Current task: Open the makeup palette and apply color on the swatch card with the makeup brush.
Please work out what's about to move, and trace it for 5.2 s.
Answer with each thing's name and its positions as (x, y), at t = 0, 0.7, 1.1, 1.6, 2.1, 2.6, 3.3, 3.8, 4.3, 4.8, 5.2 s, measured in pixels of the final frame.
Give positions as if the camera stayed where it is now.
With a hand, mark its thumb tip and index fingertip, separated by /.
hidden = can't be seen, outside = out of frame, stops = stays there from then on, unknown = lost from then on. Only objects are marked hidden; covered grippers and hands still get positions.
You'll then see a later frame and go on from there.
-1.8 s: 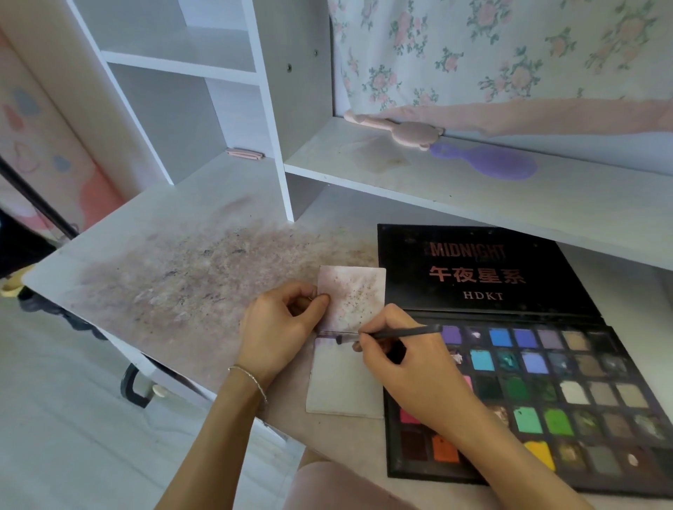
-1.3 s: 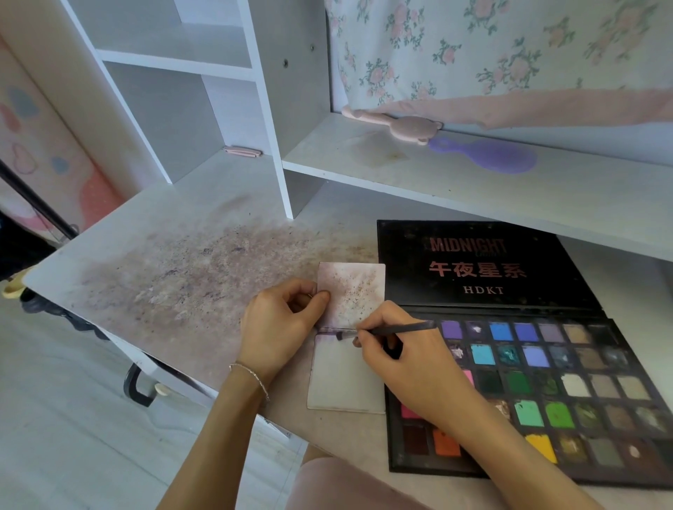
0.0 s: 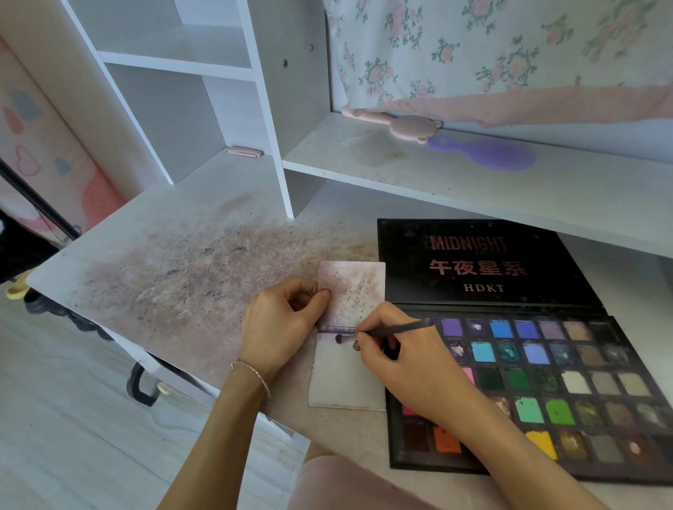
black-handled makeup brush: (385, 330) (519, 300) (589, 314) (577, 320) (563, 316) (401, 315) (397, 321) (396, 320) (395, 321) (412, 309) (498, 296)
right hand: (355, 333)/(357, 339) (471, 293)/(457, 292) (538, 309)/(539, 315) (528, 319)/(531, 327) (509, 312)/(510, 314) (374, 316)/(371, 319) (372, 323)/(369, 326) (371, 322)/(369, 326) (371, 324)/(369, 327) (386, 307)/(378, 307) (456, 295)/(448, 288)

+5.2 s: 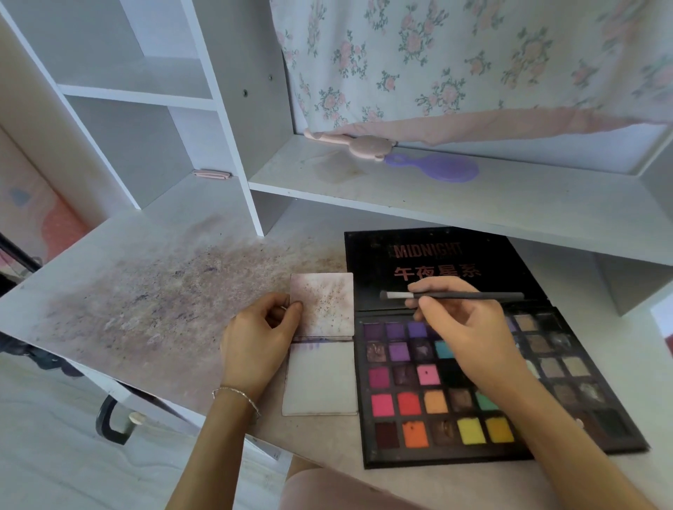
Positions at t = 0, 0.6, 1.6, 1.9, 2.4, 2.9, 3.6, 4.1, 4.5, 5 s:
black-handled makeup brush: (451, 295) (552, 304) (490, 306) (401, 317) (372, 323) (369, 326) (368, 325) (406, 308) (544, 307) (575, 314)
right hand: (416, 298)/(407, 291) (514, 306)/(508, 308) (453, 310)/(448, 312) (371, 317)/(361, 321) (348, 330)/(348, 332) (345, 330)/(343, 333) (344, 329)/(343, 332) (378, 305)/(365, 305) (500, 301)/(491, 294) (535, 311)/(531, 314)

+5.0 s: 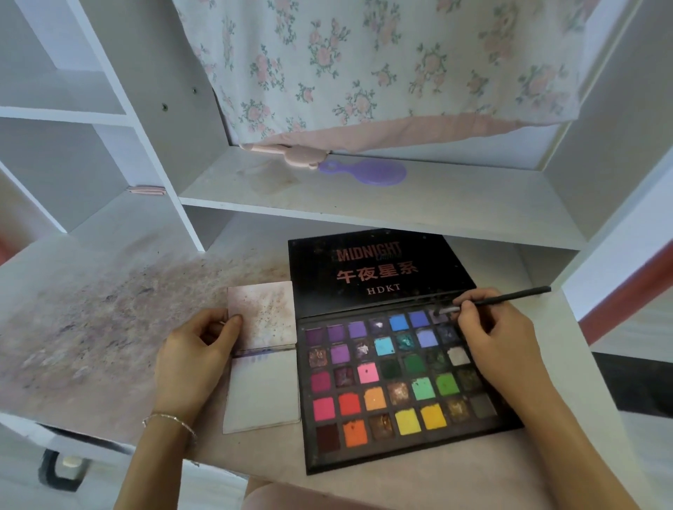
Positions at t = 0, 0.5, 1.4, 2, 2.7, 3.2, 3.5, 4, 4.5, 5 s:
black-handled makeup brush: (491, 301) (489, 303) (322, 325) (314, 337) (313, 337) (313, 337) (330, 322) (450, 310) (517, 297) (510, 298)
right hand: (460, 301)/(454, 304) (460, 304)/(456, 309) (297, 332)/(291, 334) (292, 344)/(290, 347) (293, 344)/(290, 348) (290, 343)/(289, 347) (307, 325)/(296, 328) (414, 309)/(405, 306) (487, 295)/(477, 297) (481, 297)/(473, 302)

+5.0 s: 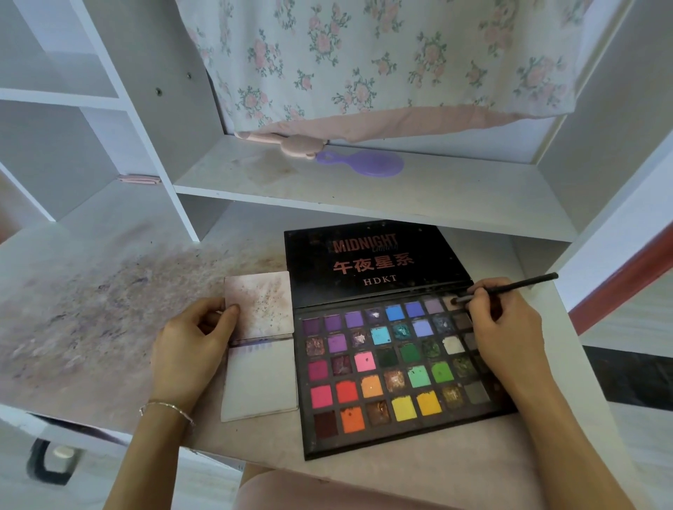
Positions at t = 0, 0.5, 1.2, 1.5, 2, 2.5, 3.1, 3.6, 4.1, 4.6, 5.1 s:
black-handled makeup brush: (504, 288) (508, 289) (335, 307) (321, 320) (317, 326) (315, 325) (316, 324) (339, 307) (469, 293) (525, 296) (522, 296)
right hand: (475, 287)/(467, 292) (477, 289)/(469, 291) (309, 314)/(304, 317) (298, 323)/(293, 328) (294, 331)/(290, 336) (293, 329)/(288, 332) (292, 329)/(289, 333) (315, 307)/(300, 306) (435, 287)/(427, 282) (498, 291)/(494, 288) (493, 291)/(490, 294)

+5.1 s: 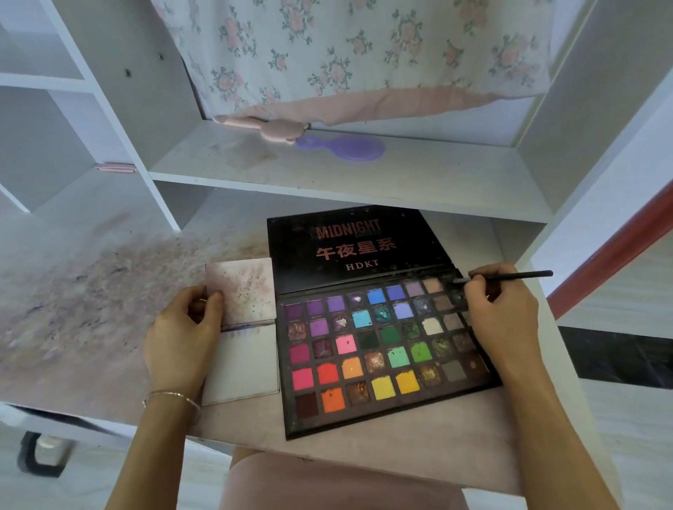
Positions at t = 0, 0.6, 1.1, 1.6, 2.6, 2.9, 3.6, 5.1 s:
black-handled makeup brush: (498, 277) (416, 282) (308, 304) (303, 309) (340, 293) (381, 337) (349, 304) (306, 307)
left hand: (215, 290)/(212, 288) (215, 290)/(213, 287) (214, 290)/(214, 287) (214, 291)/(217, 288) (215, 291)/(217, 292) (210, 300)/(212, 304) (202, 313)/(212, 310) (207, 315)/(215, 314)
right hand: (472, 273)/(468, 275) (383, 283)/(380, 283) (284, 311)/(280, 313) (280, 317)/(275, 322) (312, 296)/(297, 294) (344, 331)/(330, 331) (324, 301)/(311, 297) (277, 317)/(268, 316)

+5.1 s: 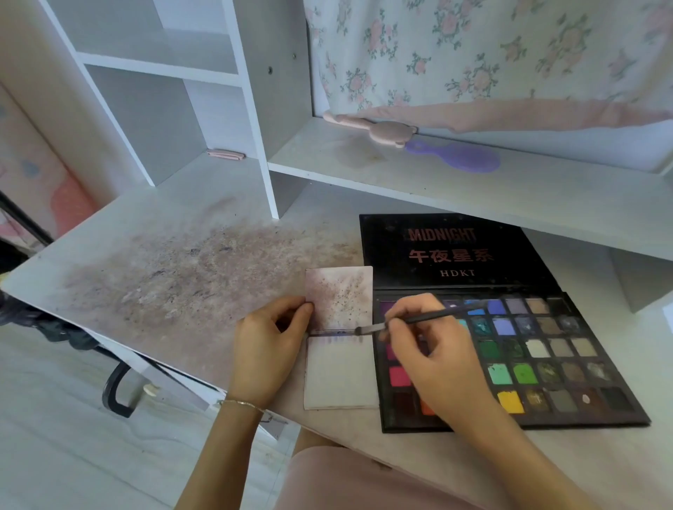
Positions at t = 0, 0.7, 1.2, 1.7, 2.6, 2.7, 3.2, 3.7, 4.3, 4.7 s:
black-handled makeup brush: (421, 318) (362, 339) (360, 343) (359, 341) (462, 295) (480, 289) (467, 312) (472, 309) (384, 332) (369, 340)
right hand: (387, 321)/(381, 319) (334, 342)/(330, 347) (333, 349)/(330, 352) (334, 346)/(330, 348) (426, 294)/(413, 290) (445, 292)/(434, 294) (433, 318)/(429, 327) (441, 313)/(436, 324) (354, 338)/(354, 339) (341, 342)/(337, 346)

